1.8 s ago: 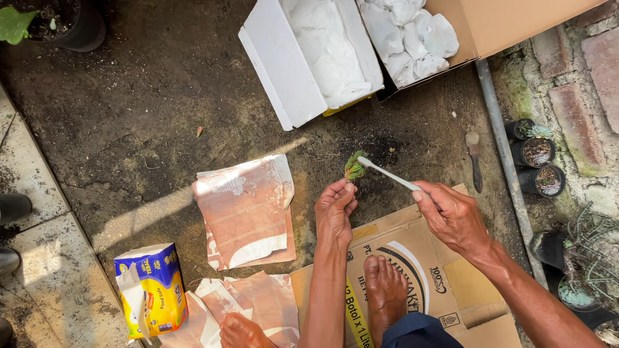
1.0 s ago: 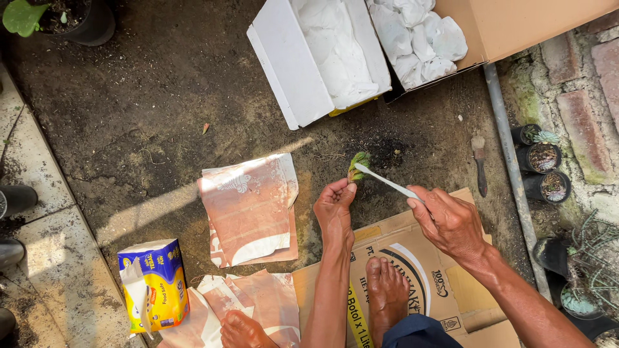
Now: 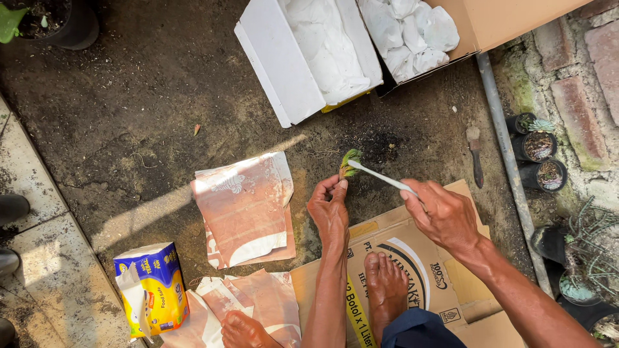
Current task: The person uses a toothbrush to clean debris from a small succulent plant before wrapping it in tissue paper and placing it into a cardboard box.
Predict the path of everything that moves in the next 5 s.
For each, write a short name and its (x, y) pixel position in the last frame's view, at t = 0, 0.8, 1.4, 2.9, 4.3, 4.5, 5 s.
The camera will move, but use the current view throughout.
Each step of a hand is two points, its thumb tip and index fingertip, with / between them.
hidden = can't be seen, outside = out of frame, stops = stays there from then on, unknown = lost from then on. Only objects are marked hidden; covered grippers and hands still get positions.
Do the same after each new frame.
small green succulent: (349, 164) (351, 168) (356, 175) (359, 173) (351, 166) stops
white toothbrush: (384, 179) (401, 170) (402, 168) (396, 166) (377, 188) (373, 193) (382, 184)
left hand: (343, 179)/(339, 176) (349, 185)/(355, 184) (360, 192)/(370, 195) (357, 188)/(366, 191) (344, 180)/(345, 183) (345, 181)/(345, 183) (344, 179)/(340, 181)
right hand: (405, 193)/(403, 184) (425, 186)/(418, 180) (427, 182)/(421, 175) (422, 183)/(407, 191) (396, 201)/(398, 193) (394, 206)/(393, 196) (401, 199)/(399, 189)

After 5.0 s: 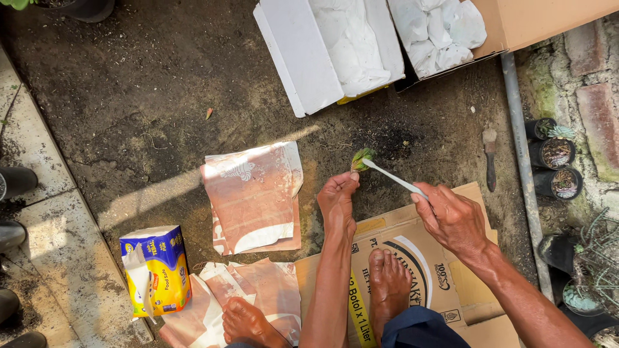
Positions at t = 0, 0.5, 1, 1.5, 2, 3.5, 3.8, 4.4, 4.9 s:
small green succulent: (361, 160) (360, 158) (362, 159) (366, 158) (364, 158) (353, 138) (350, 141) (350, 148) (353, 153)
white toothbrush: (398, 180) (396, 177) (401, 173) (404, 172) (400, 170) (406, 134) (392, 148) (396, 133) (403, 152)
left hand: (356, 173)/(352, 174) (353, 173)/(349, 171) (354, 172)/(350, 170) (353, 171)/(351, 168) (353, 172)/(349, 169) (353, 154)/(360, 158) (353, 158)/(361, 160) (352, 161)/(363, 165) (357, 166)/(366, 165)
right hand: (416, 197)/(415, 186) (415, 194)/(414, 187) (424, 190)/(420, 183) (429, 190)/(425, 184) (423, 184)/(419, 179) (435, 146)/(427, 136) (423, 152)/(416, 138) (421, 152)/(413, 142) (429, 169)/(412, 177)

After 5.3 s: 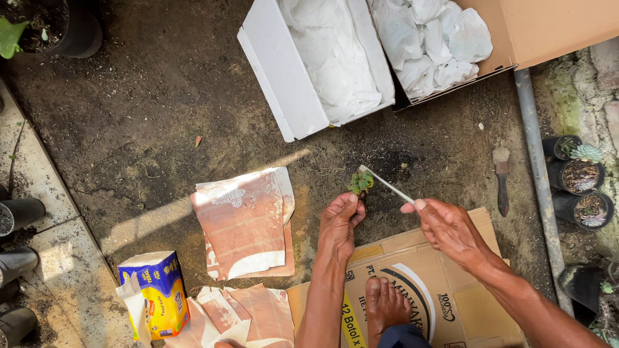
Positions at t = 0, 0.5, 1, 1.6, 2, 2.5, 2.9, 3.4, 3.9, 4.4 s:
white toothbrush: (391, 188) (412, 163) (400, 178) (394, 206) (388, 207) (394, 208) (405, 206) (412, 203) (399, 205) (382, 218)
left hand: (354, 196)/(359, 194) (353, 196)/(355, 196) (355, 194)/(353, 194) (346, 193)/(340, 185) (350, 191)/(348, 182) (358, 191)/(355, 184) (357, 198)/(352, 189) (355, 199)/(349, 189) (354, 201)/(347, 188) (353, 206)/(350, 196)
right hand: (421, 201)/(406, 213) (440, 189)/(423, 191) (426, 205)/(414, 195) (418, 243)/(415, 231) (407, 243)/(408, 229) (412, 241)/(416, 229) (418, 243)/(420, 229) (425, 238)/(429, 227) (416, 242)/(420, 232) (401, 248)/(404, 236)

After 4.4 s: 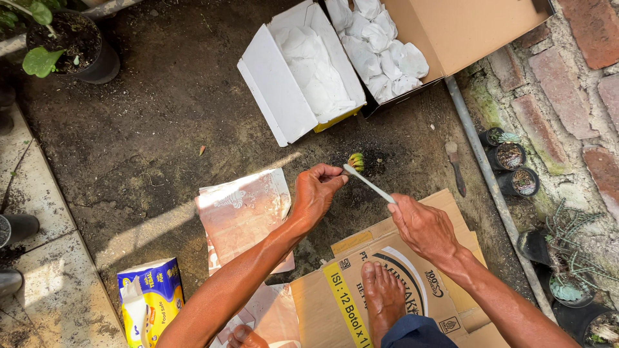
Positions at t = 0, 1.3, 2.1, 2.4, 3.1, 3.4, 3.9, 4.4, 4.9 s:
small green succulent: (355, 162) (357, 170) (359, 176) (353, 172) (348, 170) (343, 167) (349, 166) (344, 168) (344, 171)
white toothbrush: (372, 187) (376, 188) (389, 179) (368, 194) (385, 178) (383, 183) (374, 187) (379, 181) (383, 180)
left hand: (348, 180)/(344, 173) (345, 185)/(345, 182) (346, 185)/(346, 183) (340, 184)/(338, 179) (338, 179)/(334, 176) (333, 178)/(331, 176) (336, 179)/(337, 181) (334, 180)/(334, 181) (334, 183)/(332, 182)
right hand: (391, 207)/(392, 200) (397, 208)/(397, 200) (405, 202)/(407, 200) (391, 214)/(389, 207) (404, 203)/(403, 194) (403, 206)/(402, 199) (395, 207)/(396, 196) (399, 204)/(397, 190) (399, 203)/(398, 190)

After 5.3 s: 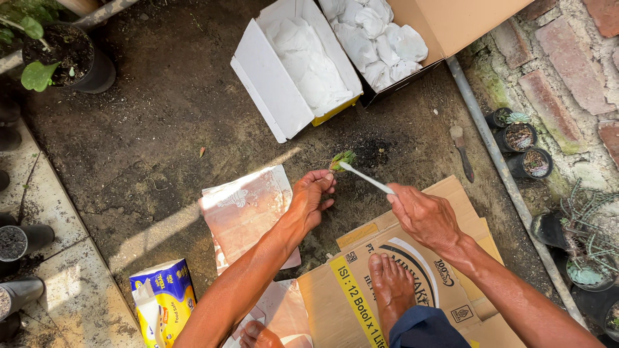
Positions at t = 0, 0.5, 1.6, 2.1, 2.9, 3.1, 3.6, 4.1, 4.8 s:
white toothbrush: (369, 180) (375, 175) (393, 162) (368, 184) (387, 177) (393, 167) (377, 176) (383, 169) (361, 187)
right hand: (391, 199)/(390, 187) (395, 195)/(394, 185) (412, 189)/(410, 179) (388, 200)/(391, 193) (404, 188)/(389, 197) (410, 183)/(392, 188) (394, 197)/(394, 194) (398, 193)/(399, 186) (377, 204)/(379, 196)

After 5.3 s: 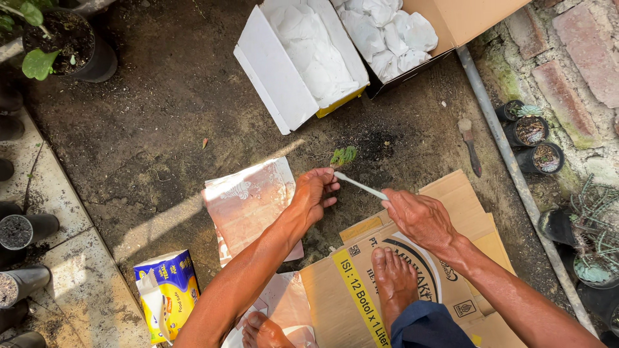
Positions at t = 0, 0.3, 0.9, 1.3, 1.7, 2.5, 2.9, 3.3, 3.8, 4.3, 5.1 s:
white toothbrush: (365, 188) (370, 179) (384, 176) (387, 179) (383, 168) (376, 174) (377, 173) (373, 181) (372, 178) (379, 174) (370, 190)
right hand: (385, 202)/(385, 194) (390, 195)/(393, 187) (404, 191)/(393, 200) (404, 188)/(389, 197) (402, 183)/(385, 190) (392, 195)/(385, 193) (390, 201)/(391, 196) (393, 205)/(393, 197) (392, 200)/(391, 195) (397, 193)/(395, 191) (392, 202)/(382, 214)

